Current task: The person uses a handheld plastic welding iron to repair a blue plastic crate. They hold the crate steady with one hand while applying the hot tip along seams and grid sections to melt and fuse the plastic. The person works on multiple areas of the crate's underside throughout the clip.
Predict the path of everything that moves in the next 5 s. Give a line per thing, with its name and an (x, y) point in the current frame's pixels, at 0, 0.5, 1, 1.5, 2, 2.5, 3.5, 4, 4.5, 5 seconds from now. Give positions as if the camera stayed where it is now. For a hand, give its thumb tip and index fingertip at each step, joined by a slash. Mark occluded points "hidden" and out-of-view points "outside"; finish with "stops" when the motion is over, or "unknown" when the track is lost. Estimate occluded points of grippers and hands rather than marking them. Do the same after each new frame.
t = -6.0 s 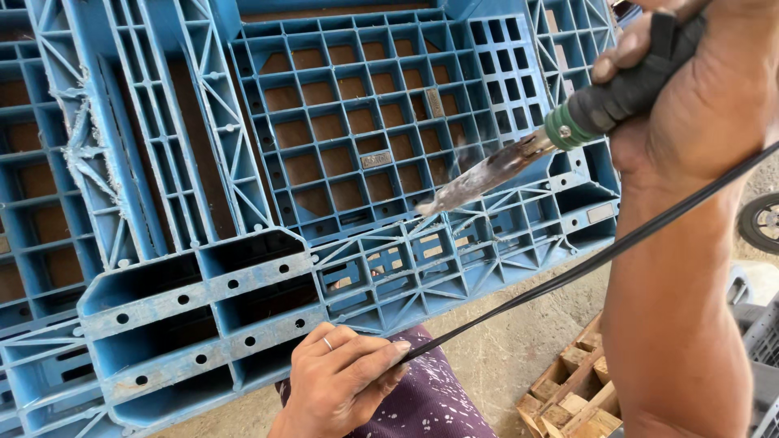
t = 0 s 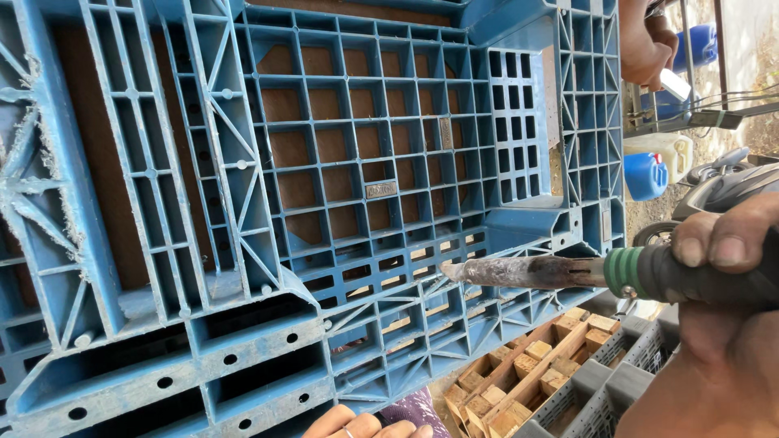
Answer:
plastic welding iron with green and black handle: (615, 271) (639, 303) (641, 321) (649, 305) (613, 240) (664, 311) (567, 348) (558, 287) (576, 318) (583, 350)
right hand: (761, 283)/(724, 282) outside/(742, 319) outside/(750, 334) outside/(756, 315) (765, 233)/(728, 225) outside/(758, 330) (622, 414)/(644, 396) (671, 340)/(664, 306) (660, 368)/(674, 346) (663, 379)/(725, 396)

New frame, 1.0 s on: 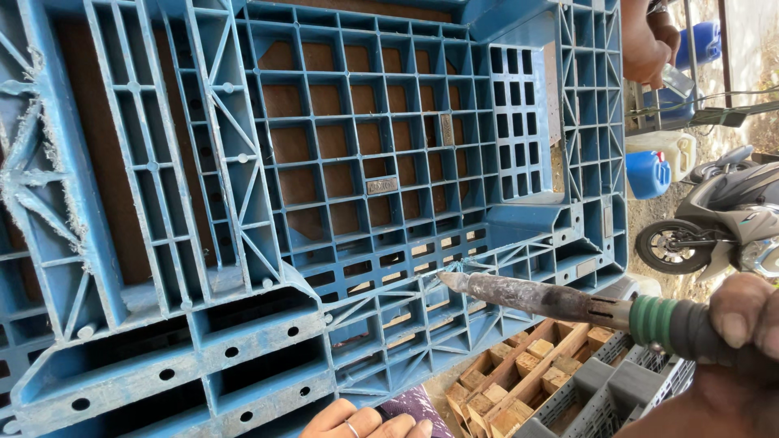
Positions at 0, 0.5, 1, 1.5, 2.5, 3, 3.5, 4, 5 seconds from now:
plastic welding iron with green and black handle: (635, 316) (643, 301) (608, 235) (657, 306) (561, 343) (553, 281) (570, 312) (577, 342) outside
right hand: (778, 337)/(742, 328) outside/(748, 310) (756, 226)/(720, 219) outside/(749, 324) (617, 409)/(638, 390) (664, 333)/(657, 299) (653, 361)/(667, 339) (656, 372)/(716, 387) outside

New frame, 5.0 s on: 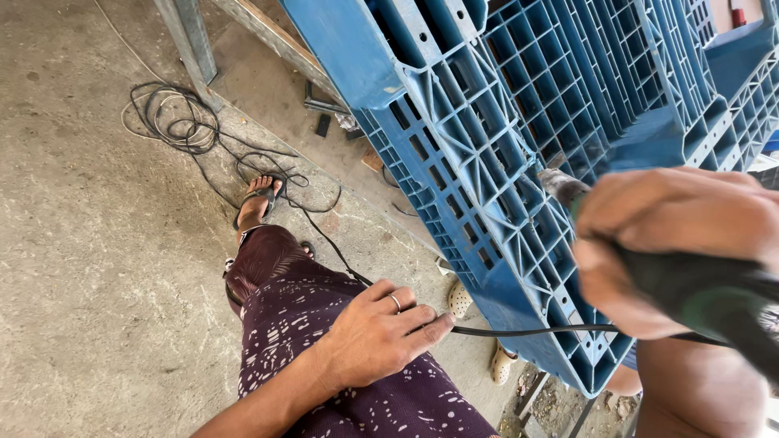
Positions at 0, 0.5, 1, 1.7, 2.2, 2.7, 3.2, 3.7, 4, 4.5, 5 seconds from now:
plastic welding iron with green and black handle: (596, 217) (660, 163) (625, 200) (627, 251) (619, 254) (614, 253) (609, 251) (607, 244) (605, 247) (599, 232) (595, 217)
left hand: (424, 339)/(451, 319) (428, 342)/(455, 320) (406, 350)/(438, 330) (390, 335)/(425, 325) (394, 334)/(428, 325) (397, 335)/(429, 325) (399, 332)/(429, 326) (398, 331)/(429, 323) (400, 331)/(430, 322) stops
right hand: (573, 238)/(632, 232) (592, 188)/(637, 172) (690, 191)/(706, 198) (714, 245)/(707, 264) (728, 234)/(702, 260) (694, 240)/(694, 263) (689, 224)/(690, 246) (690, 234)/(695, 251) (678, 238)/(688, 253) (671, 222)/(682, 234) (663, 196)/(679, 205)

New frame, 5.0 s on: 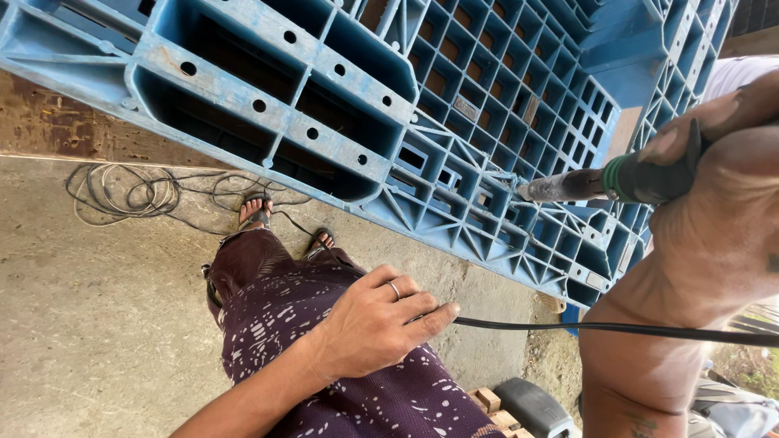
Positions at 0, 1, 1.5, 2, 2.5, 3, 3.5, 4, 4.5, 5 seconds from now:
plastic welding iron with green and black handle: (615, 179) (599, 129) (596, 124) (704, 255) (694, 244) (704, 231) (709, 235) (710, 232) (735, 226) (719, 228)
left hand: (430, 326)/(456, 309) (431, 323)/(457, 304) (429, 323)/(456, 304) (424, 349)/(461, 332) (433, 349)/(459, 328) (434, 343)/(460, 323) stops
right hand: (700, 145)/(723, 141) (646, 50)/(681, 37) (631, 38)/(667, 17) outside outside outside outside outside outside outside

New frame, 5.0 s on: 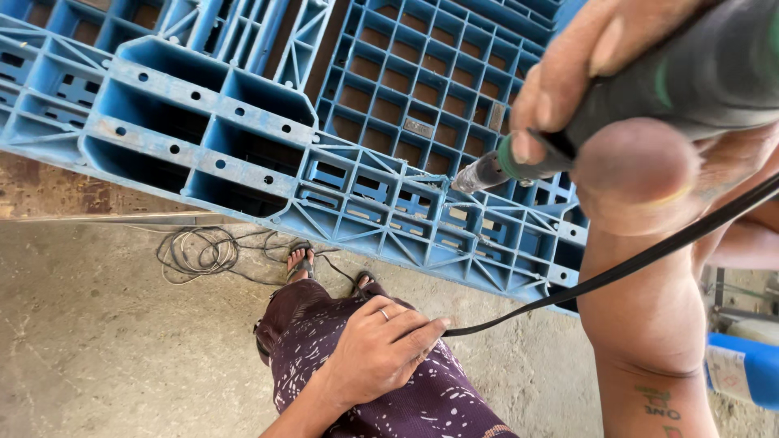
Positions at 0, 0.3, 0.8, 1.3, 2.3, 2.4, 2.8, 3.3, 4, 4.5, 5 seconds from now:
plastic welding iron with green and black handle: (526, 155) (549, 143) (536, 143) (499, 163) (509, 180) (515, 187) (591, 227) (611, 297) (582, 358) stops
left hand: (431, 347)/(447, 321) (437, 350)/(456, 325) (437, 348)/(455, 322) (439, 345)/(453, 321) (439, 345)/(453, 320) (439, 345)/(453, 320) (434, 354)/(449, 331) (410, 374)/(427, 355) (358, 351)/(383, 330) (339, 354)/(369, 333) (344, 348)/(369, 330)
right hand: (633, 150)/(650, 38) (649, 130)/(719, 41) (621, 140)/(699, 48) (665, 171)/(631, 83) (674, 269)/(622, 133) (695, 293)/(628, 158) (703, 307)/(778, 253) (704, 360)/(747, 342) outside outside outside

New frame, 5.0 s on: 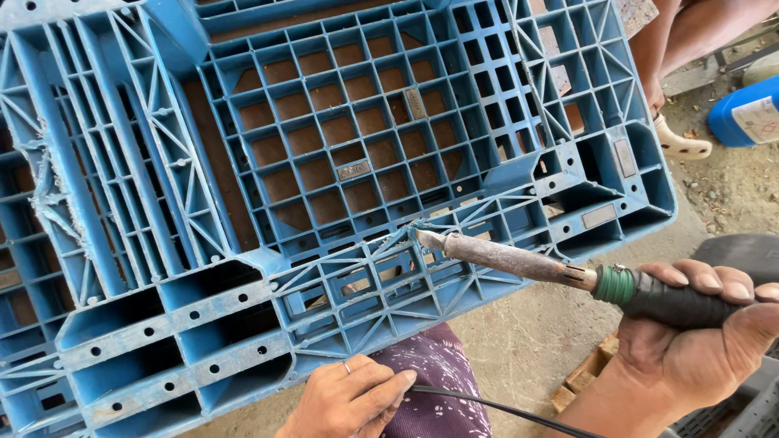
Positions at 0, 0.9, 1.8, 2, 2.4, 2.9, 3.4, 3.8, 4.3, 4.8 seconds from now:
plastic welding iron with green and black handle: (611, 283) (592, 240) (565, 179) (564, 182) (565, 194) (570, 197) (566, 192) (571, 200) (575, 189) (591, 187)
left hand: (401, 397)/(411, 376) (412, 385)/(420, 370) (441, 388)/(445, 372) stops
right hand: (748, 364)/(753, 343) (730, 264)/(714, 250) (701, 147)/(690, 138) (697, 147)/(692, 135) (643, 199)/(703, 172) (640, 200)/(708, 169) (710, 151)/(704, 157) (701, 180)/(702, 185) (740, 140)/(707, 163) (742, 141)/(704, 168)

